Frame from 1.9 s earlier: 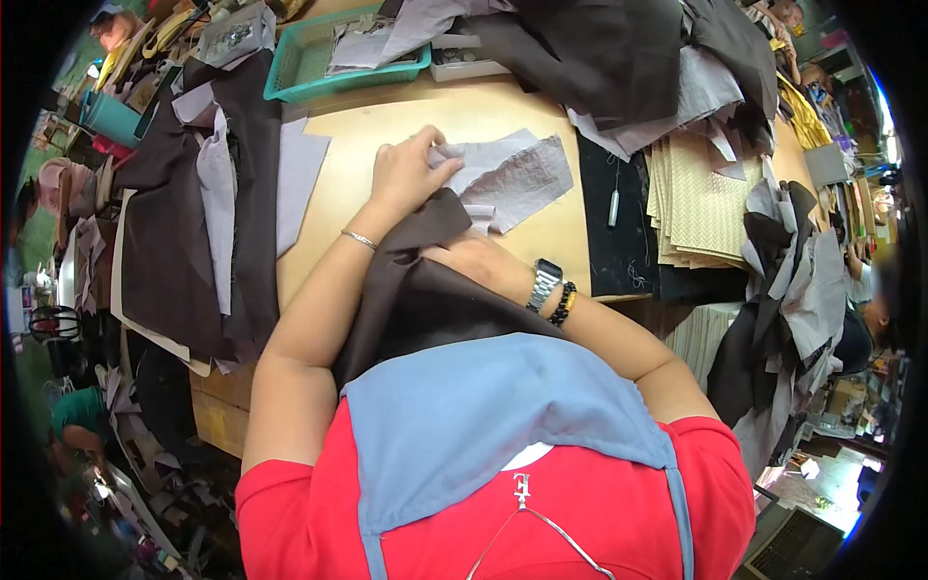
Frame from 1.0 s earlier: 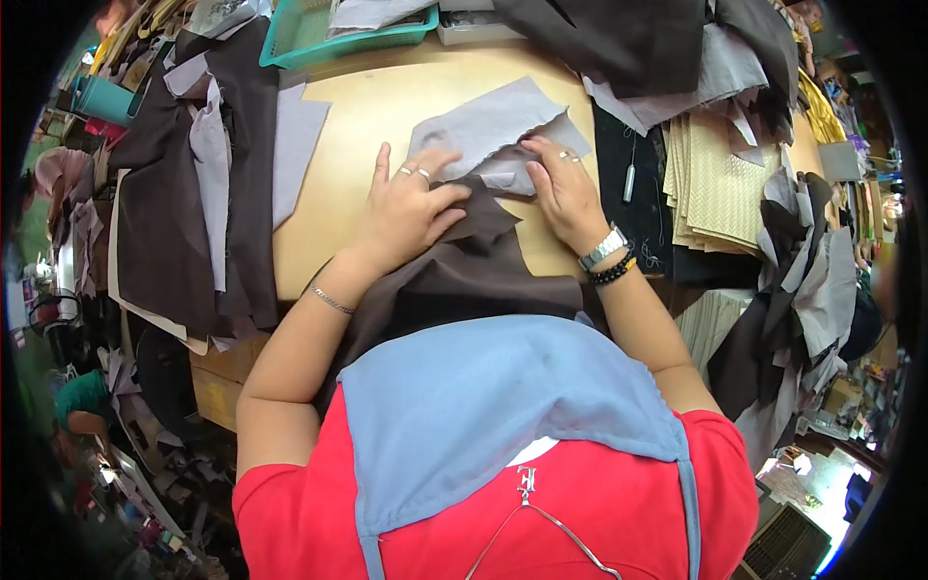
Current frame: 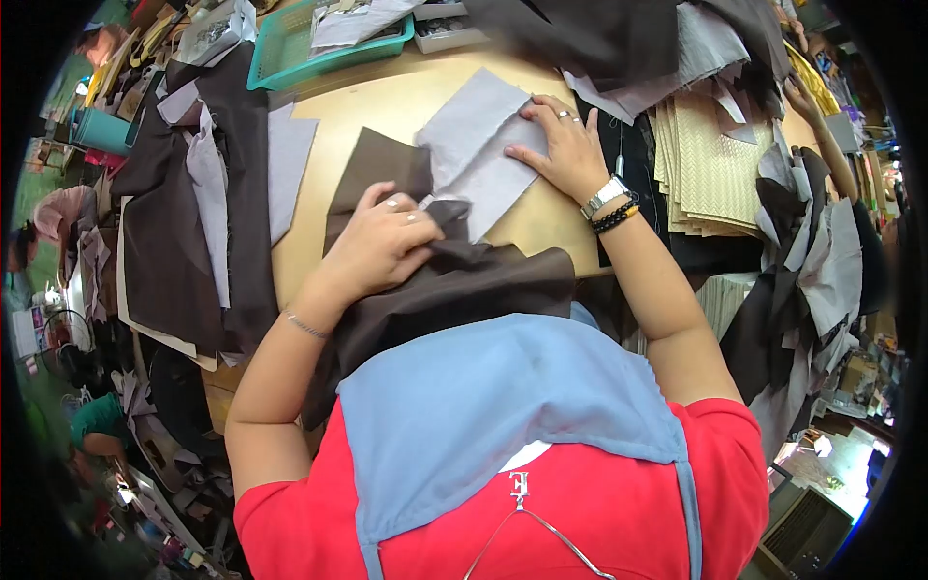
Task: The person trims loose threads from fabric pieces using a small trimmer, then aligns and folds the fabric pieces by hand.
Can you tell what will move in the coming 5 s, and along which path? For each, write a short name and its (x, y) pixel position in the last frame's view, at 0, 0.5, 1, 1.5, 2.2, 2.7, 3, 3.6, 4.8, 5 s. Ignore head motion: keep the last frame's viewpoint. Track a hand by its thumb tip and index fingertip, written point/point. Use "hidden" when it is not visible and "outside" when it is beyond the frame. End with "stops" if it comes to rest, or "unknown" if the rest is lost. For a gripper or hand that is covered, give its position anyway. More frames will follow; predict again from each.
small grey thread trimmer: (619, 165) (619, 165) (619, 165) (619, 165) (629, 163) (527, 152) (534, 147) (499, 171) (521, 147) (525, 146)
left hand: (423, 251)/(432, 241) (466, 206)/(455, 181) (455, 222)/(423, 157) (466, 217)/(423, 151) (472, 225)/(419, 159) stops
right hand: (510, 150)/(530, 114) (513, 145)/(531, 109) (536, 126)/(543, 115) (494, 172)/(496, 156) (619, 173)/(617, 157) (516, 164)/(504, 155) (502, 164)/(494, 157) (471, 189)/(470, 182) (489, 149)/(491, 145) (491, 149)/(492, 145)

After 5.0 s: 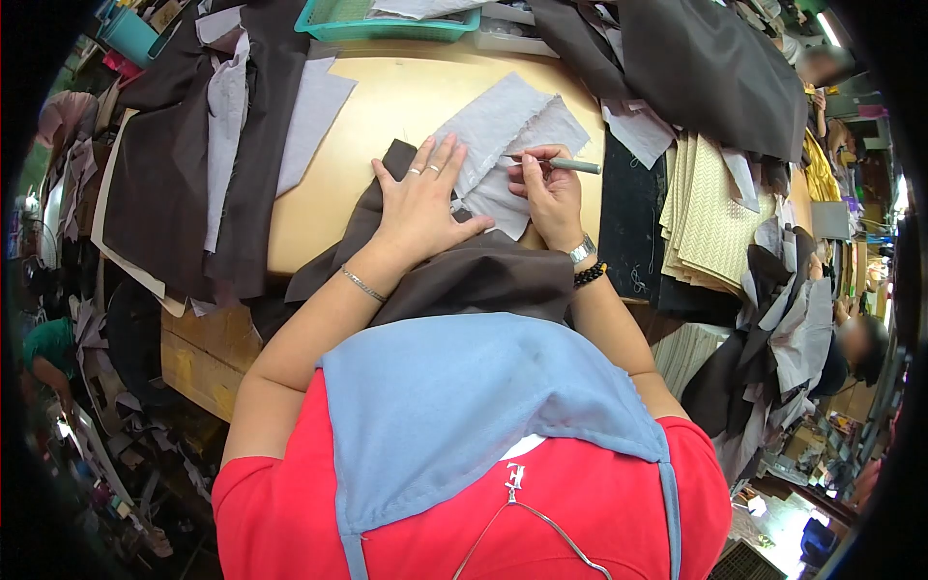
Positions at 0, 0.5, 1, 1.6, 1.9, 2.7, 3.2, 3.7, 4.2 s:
small grey thread trimmer: (563, 164) (558, 161) (550, 162) (546, 166) (550, 166) (550, 164) (545, 166) (537, 158) (536, 164)
right hand: (524, 158)/(525, 154) (521, 159)/(522, 155) (509, 170)/(510, 168) (508, 171)/(509, 168) (510, 173)/(511, 170) (509, 166)/(509, 164) (504, 171)/(505, 166) (498, 170)/(495, 166) (499, 179)/(496, 176)

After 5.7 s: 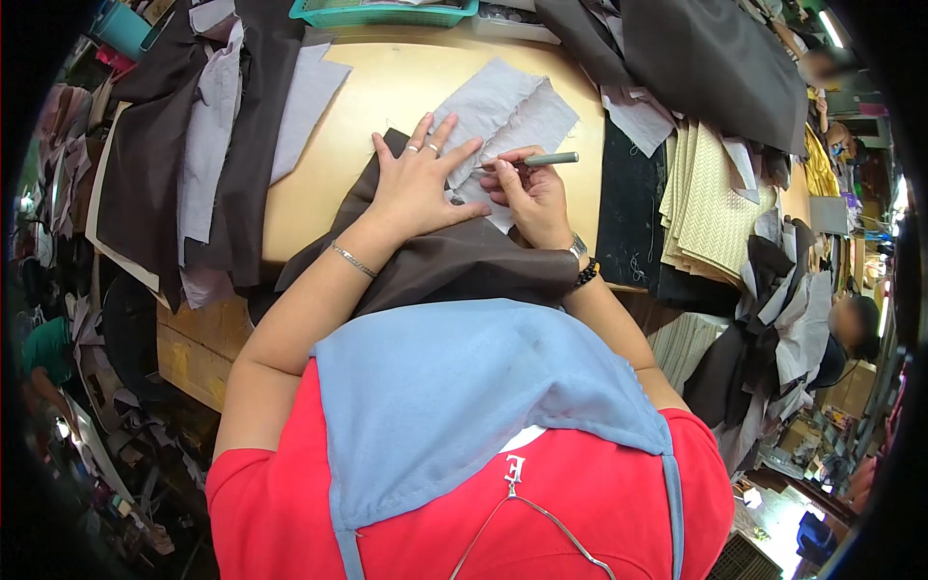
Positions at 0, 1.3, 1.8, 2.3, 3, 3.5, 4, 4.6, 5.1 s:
small grey thread trimmer: (541, 159) (529, 156) (527, 162) (544, 160) (520, 161) (530, 164) (521, 168) (540, 146) (527, 159)
right hand: (498, 164)/(498, 160) (490, 172)/(487, 167) (484, 174)/(481, 169) (503, 168)/(502, 161) (480, 180)/(477, 175) (495, 169)/(496, 159) (489, 172)/(490, 164) (505, 149)/(505, 139) (500, 161)/(499, 153)

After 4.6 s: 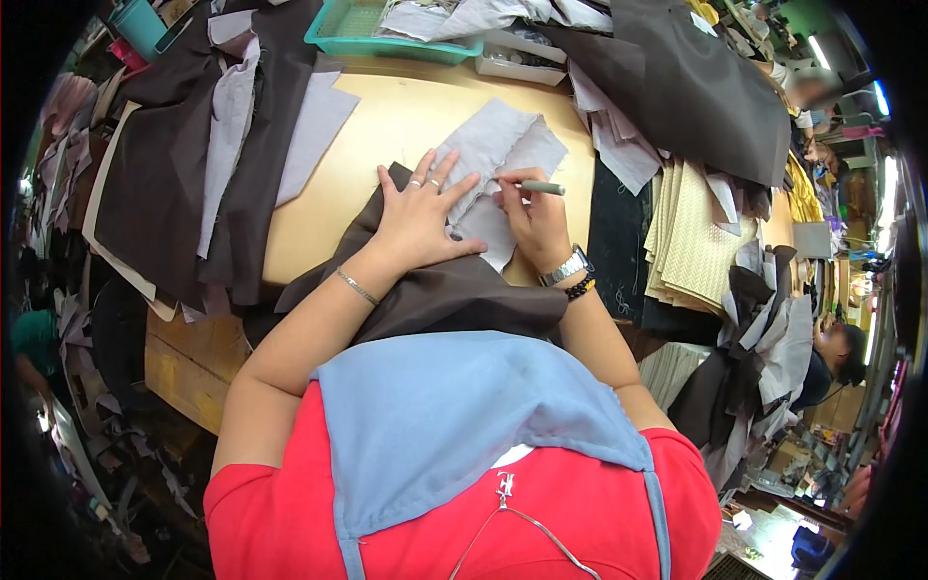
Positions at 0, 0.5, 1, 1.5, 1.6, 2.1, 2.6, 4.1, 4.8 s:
dark brown fabric piece with light grey panels: (463, 232) (463, 232) (463, 231) (478, 221) (476, 227) (470, 226) (469, 228) hidden (444, 250)
small grey thread trimmer: (535, 186) (522, 197) (536, 177) (533, 177) (539, 174) (556, 166) (544, 170) (581, 130) (630, 195)
left hand: (478, 252)/(474, 178) (478, 251)/(475, 178) (478, 251)/(474, 177) (500, 215)/(488, 155) stops
right hand: (502, 188)/(502, 178) (497, 199)/(496, 191) (512, 178)/(510, 171) (512, 177)/(513, 171) (519, 173)/(518, 167) (521, 165)/(522, 158) (511, 171)/(513, 165) (551, 125)/(553, 123) (621, 218)/(630, 206)

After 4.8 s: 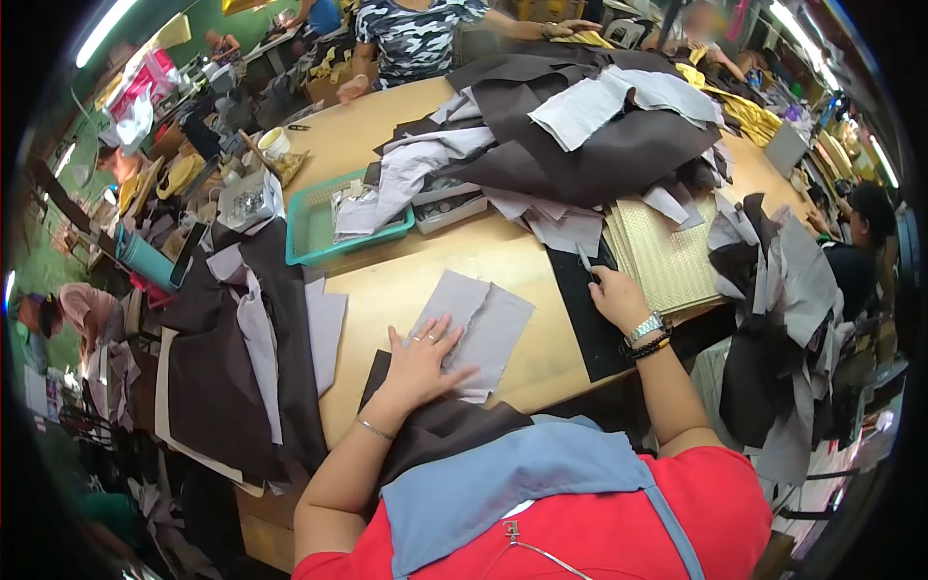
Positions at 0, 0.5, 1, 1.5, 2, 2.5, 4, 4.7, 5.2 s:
left hand: (471, 371)/(457, 331) (460, 318)/(469, 295) (460, 311)/(467, 296) (464, 314)/(465, 296) (464, 315)/(466, 295) (479, 330)/(473, 302) (497, 315)/(488, 281) (484, 340)/(473, 296) (481, 342)/(469, 309)
right hand: (589, 284)/(592, 269) (506, 314)/(508, 304) (499, 312)/(497, 302) (498, 313)/(485, 302) (497, 314)/(485, 303) (495, 310)/(490, 299) (498, 304)/(501, 293) (499, 306)/(493, 290) (498, 307)/(488, 295)

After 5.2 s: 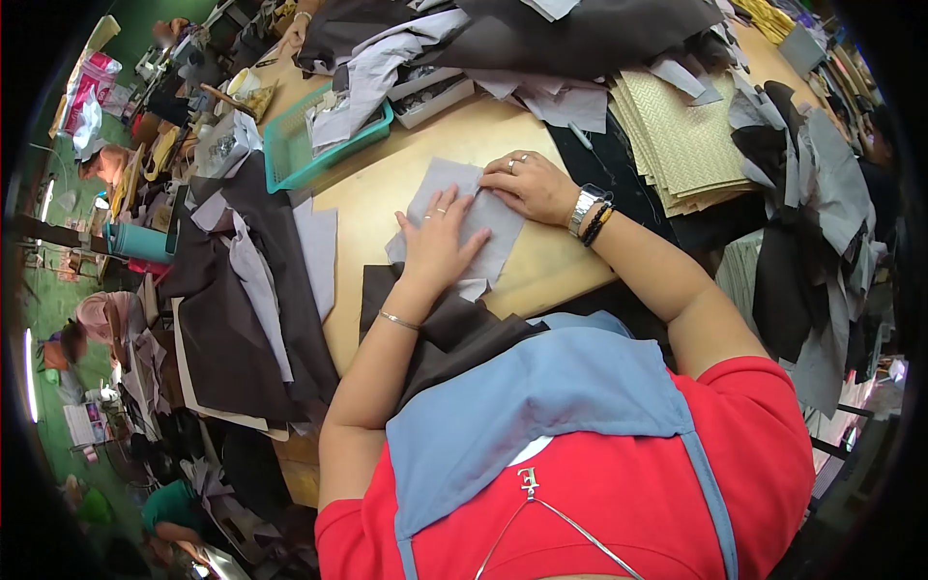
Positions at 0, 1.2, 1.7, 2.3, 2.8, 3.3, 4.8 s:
dark brown fabric piece with light grey panels: (448, 280) (449, 290) (452, 292) (453, 295) (453, 295) (455, 295) (448, 306)
left hand: (484, 235)/(467, 200) (466, 252)/(458, 229) (463, 262)/(452, 242) (461, 267)/(450, 249) (460, 267)/(450, 247) (459, 268)/(450, 247) (442, 294)/(433, 284)
right hand: (499, 194)/(486, 182) (500, 212)/(473, 202) (495, 231)/(468, 216) (502, 213)/(478, 195) (499, 212)/(474, 195) (502, 208)/(481, 186) (475, 276)/(451, 251)

